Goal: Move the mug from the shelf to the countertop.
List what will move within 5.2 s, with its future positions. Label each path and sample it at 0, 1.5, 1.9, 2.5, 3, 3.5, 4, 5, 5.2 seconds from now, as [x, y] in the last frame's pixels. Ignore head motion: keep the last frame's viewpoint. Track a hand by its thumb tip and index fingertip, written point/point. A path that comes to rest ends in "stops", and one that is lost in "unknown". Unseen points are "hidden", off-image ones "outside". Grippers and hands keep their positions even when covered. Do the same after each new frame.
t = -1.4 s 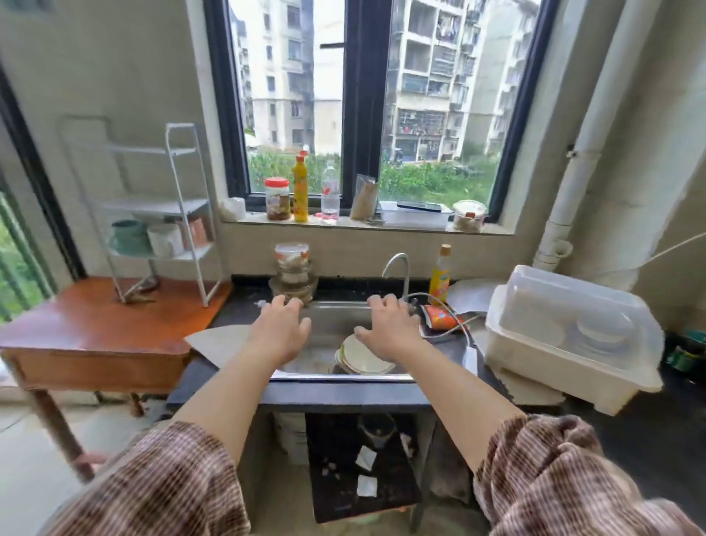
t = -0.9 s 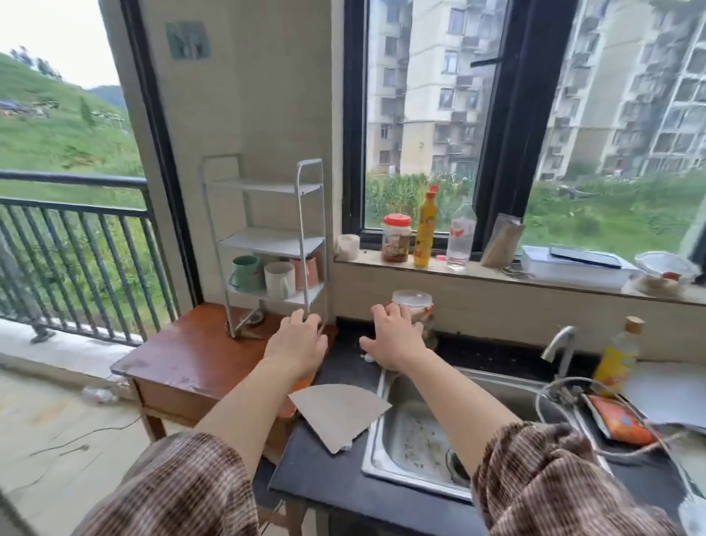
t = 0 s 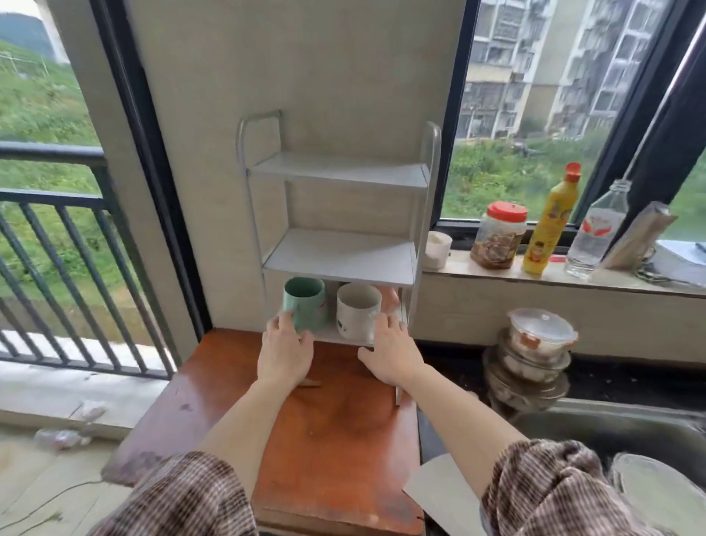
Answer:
mint green mug: [304, 303] [374, 371] outside hidden hidden hidden hidden hidden hidden
white mug with small print: [359, 311] [437, 379] outside hidden hidden hidden hidden hidden hidden
left hand: [305, 329]/[291, 310] [351, 371]/[357, 383] [600, 535]/outside unknown
right hand: [362, 347]/[376, 316] [461, 384]/[457, 400] outside unknown

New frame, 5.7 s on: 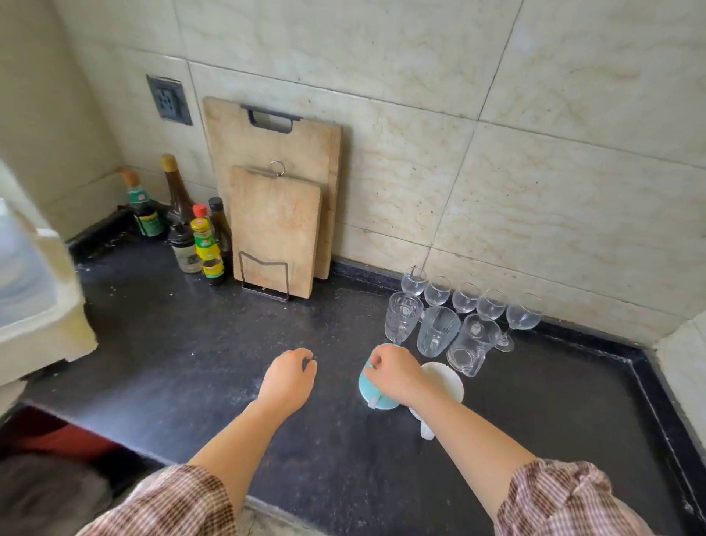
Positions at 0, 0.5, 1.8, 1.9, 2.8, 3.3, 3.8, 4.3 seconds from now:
left hand: [310, 358]/[309, 351] outside unknown
right hand: [370, 369]/[374, 373] [17, 467]/[41, 430] unknown

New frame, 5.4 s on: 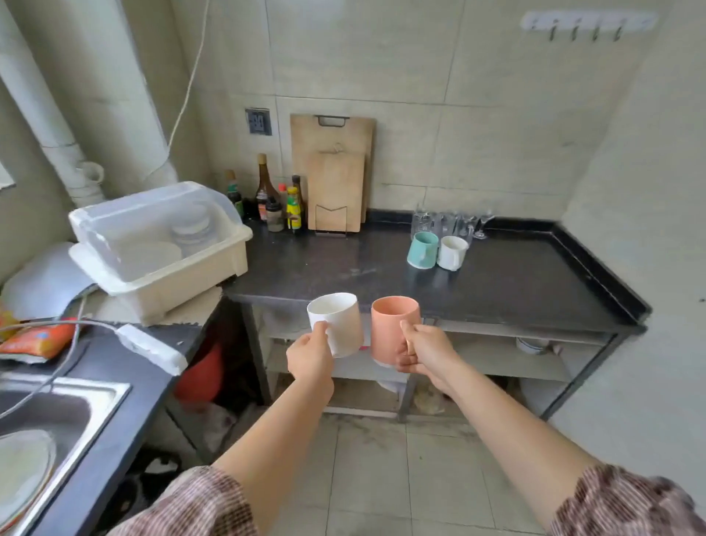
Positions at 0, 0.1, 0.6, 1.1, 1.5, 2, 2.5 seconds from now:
plain white mug: [336, 324] [358, 304] [443, 275] [495, 253] [488, 250] [483, 246] [480, 254]
salmon pink mug: [394, 329] [414, 309] [489, 274] [530, 248] [519, 246] [511, 246] [510, 252]
left hand: [323, 324]/[329, 341] [344, 302]/[350, 317] [435, 268]/[433, 273] [491, 247]/[488, 251] [486, 247]/[488, 255] [486, 250]/[490, 253] [486, 260]/[483, 264]
right hand: [404, 322]/[401, 343] [422, 304]/[418, 321] [496, 269]/[487, 278] [537, 244]/[531, 254] [524, 241]/[519, 250] [517, 245]/[512, 252] [516, 258]/[514, 261]

